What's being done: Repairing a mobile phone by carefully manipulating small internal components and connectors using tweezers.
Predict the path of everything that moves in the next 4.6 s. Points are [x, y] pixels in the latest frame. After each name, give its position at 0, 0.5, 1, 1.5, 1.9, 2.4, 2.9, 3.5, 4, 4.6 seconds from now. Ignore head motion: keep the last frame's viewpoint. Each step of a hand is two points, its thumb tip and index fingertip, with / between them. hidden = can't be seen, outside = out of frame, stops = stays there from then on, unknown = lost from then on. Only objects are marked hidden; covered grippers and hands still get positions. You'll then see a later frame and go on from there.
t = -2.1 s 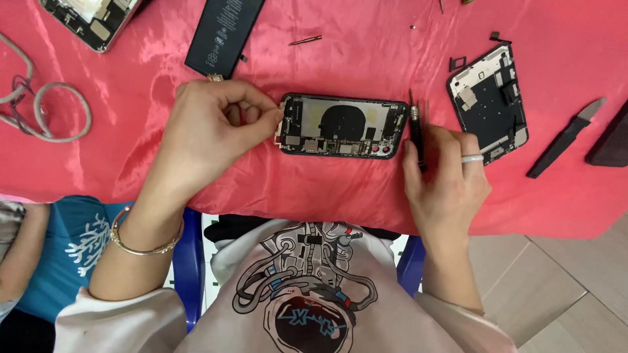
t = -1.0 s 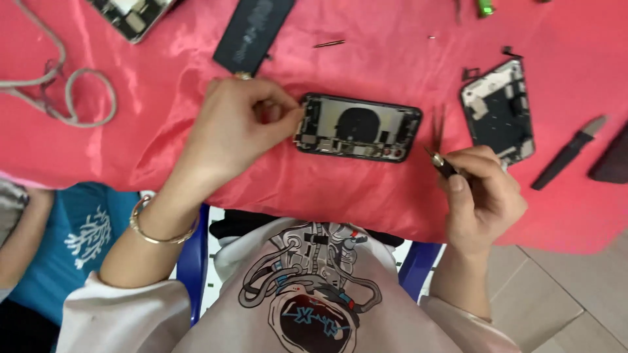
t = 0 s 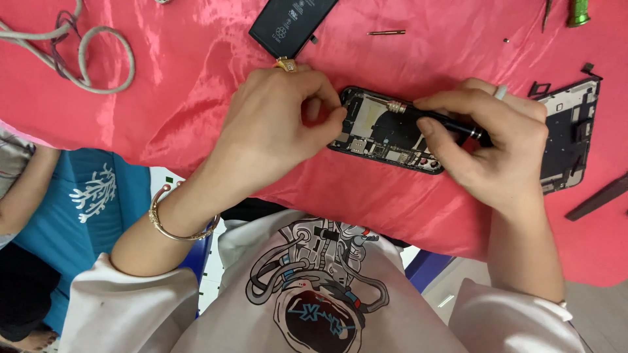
open phone chassis: [391, 130] [391, 132] [390, 133] [396, 137] [397, 139] [397, 138] [391, 131] [396, 121] [402, 121] [386, 114]
black precision screwdriver: [430, 116] [418, 118] [423, 115] [429, 118] [432, 122] [429, 119] [467, 115] [497, 86] stops
metal tweezers: hidden hidden hidden hidden hidden hidden hidden [481, 132] [455, 140] [368, 110]
left hand: [336, 113]/[329, 120] [337, 112]/[331, 122] [335, 115]/[330, 123] [337, 115]/[334, 125] [337, 118]/[335, 129] [339, 117]/[334, 127] [335, 116]/[327, 102] [333, 110]/[340, 103] [342, 115]/[342, 103] [333, 114]/[334, 104]
right hand: [420, 112]/[423, 109] [409, 117]/[409, 109] [417, 113]/[416, 109] [427, 118]/[426, 118] [429, 123]/[428, 123] [425, 121]/[425, 118] [463, 112]/[464, 106] [475, 138]/[488, 127] [457, 141]/[458, 130] [368, 112]/[372, 105]

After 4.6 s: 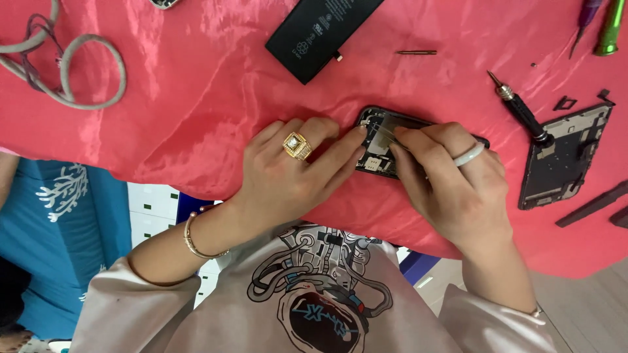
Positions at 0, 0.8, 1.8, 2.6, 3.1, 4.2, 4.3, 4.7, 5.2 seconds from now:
open phone chassis: [420, 147] [418, 148] [432, 158] [448, 158] [453, 162] [458, 168] [458, 168] [446, 165] [423, 155]
metal tweezers: [404, 145] [398, 141] [468, 160] [469, 204] [461, 218] [458, 221] [460, 223] [468, 197] [447, 170]
left hand: [361, 142]/[362, 132] [359, 143]/[360, 133] [417, 161]/[432, 150] [435, 193]/[444, 176] [429, 213]/[441, 196] [433, 221]/[442, 208] [432, 220]/[443, 210] [389, 170]/[382, 152] [369, 153]/[372, 130]
right hand: [397, 140]/[403, 134] [392, 137]/[396, 126] [452, 158]/[454, 153] [464, 200]/[478, 191] [460, 218]/[468, 207] [450, 219]/[459, 212] [451, 216]/[462, 214] [457, 189]/[467, 183] [432, 167]/[442, 160]

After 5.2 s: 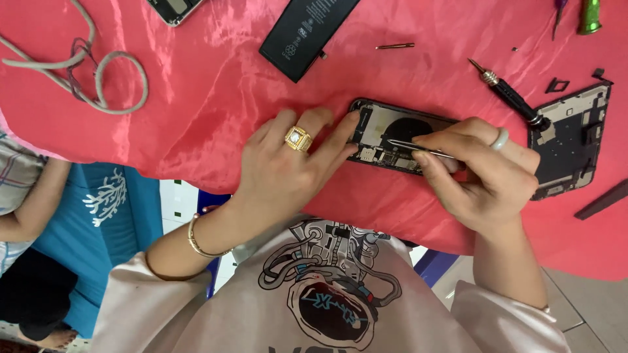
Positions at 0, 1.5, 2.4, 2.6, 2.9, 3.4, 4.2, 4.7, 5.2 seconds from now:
open phone chassis: [408, 138] [390, 127] [387, 124] stops
metal tweezers: [427, 149] [400, 111] [397, 111] [395, 112] [388, 118] [396, 127] [405, 119] [400, 112] [400, 113]
left hand: [356, 139]/[355, 115] [318, 110]/[343, 104] [318, 107]/[343, 100] [316, 107]/[342, 100] [318, 106]/[343, 99] [317, 109]/[345, 101] [320, 109]/[345, 101] [323, 112]/[342, 101] [317, 109]/[343, 100]
right hand: [413, 146]/[422, 139] [388, 107]/[394, 106] [386, 106]/[391, 107] [385, 108]/[389, 109] [383, 110]/[388, 111] [390, 119]/[395, 116] [391, 113]/[396, 115] [387, 107]/[389, 108] [387, 108]/[391, 107]

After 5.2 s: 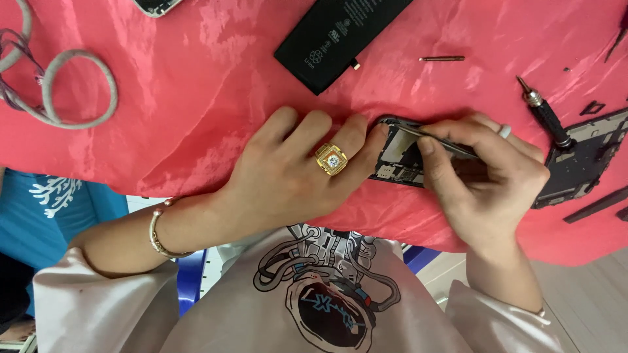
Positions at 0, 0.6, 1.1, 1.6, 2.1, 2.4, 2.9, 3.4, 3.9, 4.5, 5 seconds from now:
open phone chassis: [431, 157] [439, 158] [457, 164] [465, 170] [458, 163] [459, 161] [453, 156] [452, 160] [440, 166] [425, 170] [419, 168]
black precision screwdriver: [545, 114] [545, 114] [545, 114] [558, 114] [495, 181] [455, 167] [445, 163] [433, 158] [418, 152] [409, 152] [404, 147]
metal tweezers: [439, 140] [518, 149] [528, 159] [516, 141] stops
left hand: [353, 141]/[380, 128] [376, 148]/[384, 132] [391, 165]/[391, 135] [401, 173]/[402, 136] [406, 208]/[387, 133] [403, 193]/[392, 123] [398, 180]/[389, 122] [396, 180]/[389, 124] [362, 168]/[382, 126] [353, 172]/[371, 129] [353, 172]/[367, 125]
right hand: [423, 133]/[428, 131] [509, 141]/[513, 133] [526, 150]/[538, 148] [564, 113]/[578, 108] [483, 174]/[489, 163] [455, 162]/[455, 151] [445, 161]/[446, 147] [437, 167]/[444, 146] [422, 163]/[436, 154] [418, 158]/[439, 178] [405, 153]/[442, 184]

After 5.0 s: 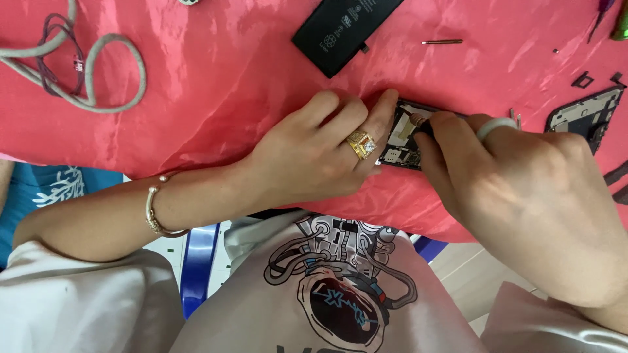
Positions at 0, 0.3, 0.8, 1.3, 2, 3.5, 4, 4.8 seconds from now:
open phone chassis: [444, 139] [441, 140] [441, 141] [436, 142] [431, 143] [443, 156] [450, 163] [438, 160]
black precision screwdriver: [424, 126] [420, 127] [418, 128] [411, 123] [410, 124] [437, 135] [446, 144] [430, 137]
left hand: [381, 148]/[393, 104] [385, 151]/[391, 103] [392, 158]/[390, 107] [383, 153]/[389, 107] [368, 141]/[384, 105] [388, 152]/[398, 126] [374, 144]/[406, 129] [362, 139]/[392, 125]
right hand: [427, 129]/[464, 156] [430, 131]/[458, 157] [422, 131]/[460, 158] [446, 125]/[452, 150] [440, 128]/[453, 154] [476, 152]/[484, 175] [459, 145]/[476, 168] [447, 142]/[476, 167]

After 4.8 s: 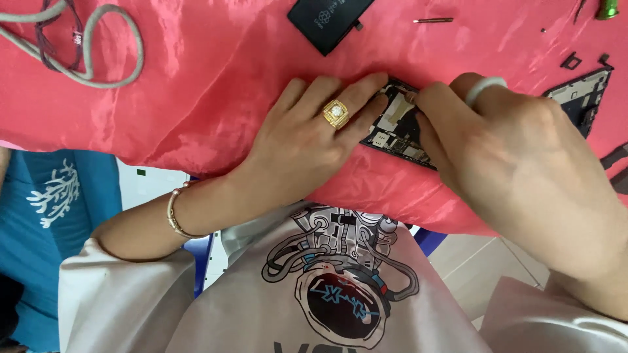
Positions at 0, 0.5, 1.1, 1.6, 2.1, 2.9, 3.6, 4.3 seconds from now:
open phone chassis: [424, 129] [420, 126] [412, 126] [407, 122] [421, 130] [453, 162] [453, 115] [456, 96]
black precision screwdriver: [413, 99] [411, 96] [434, 108] [401, 94] [488, 110] [624, 124] stops
left hand: [350, 111]/[379, 97] [350, 107]/[381, 93] [352, 108]/[379, 89] [349, 105]/[373, 87] [361, 108]/[383, 90] [387, 154]/[395, 136] [400, 166]/[370, 148] [417, 154]/[383, 152]
right hand: [432, 111]/[461, 134] [439, 104]/[445, 119] [481, 121]/[427, 104] [486, 113]/[449, 134] [454, 99]/[463, 85] [566, 165]/[589, 144] [452, 152]/[449, 146] [438, 181]/[433, 164]

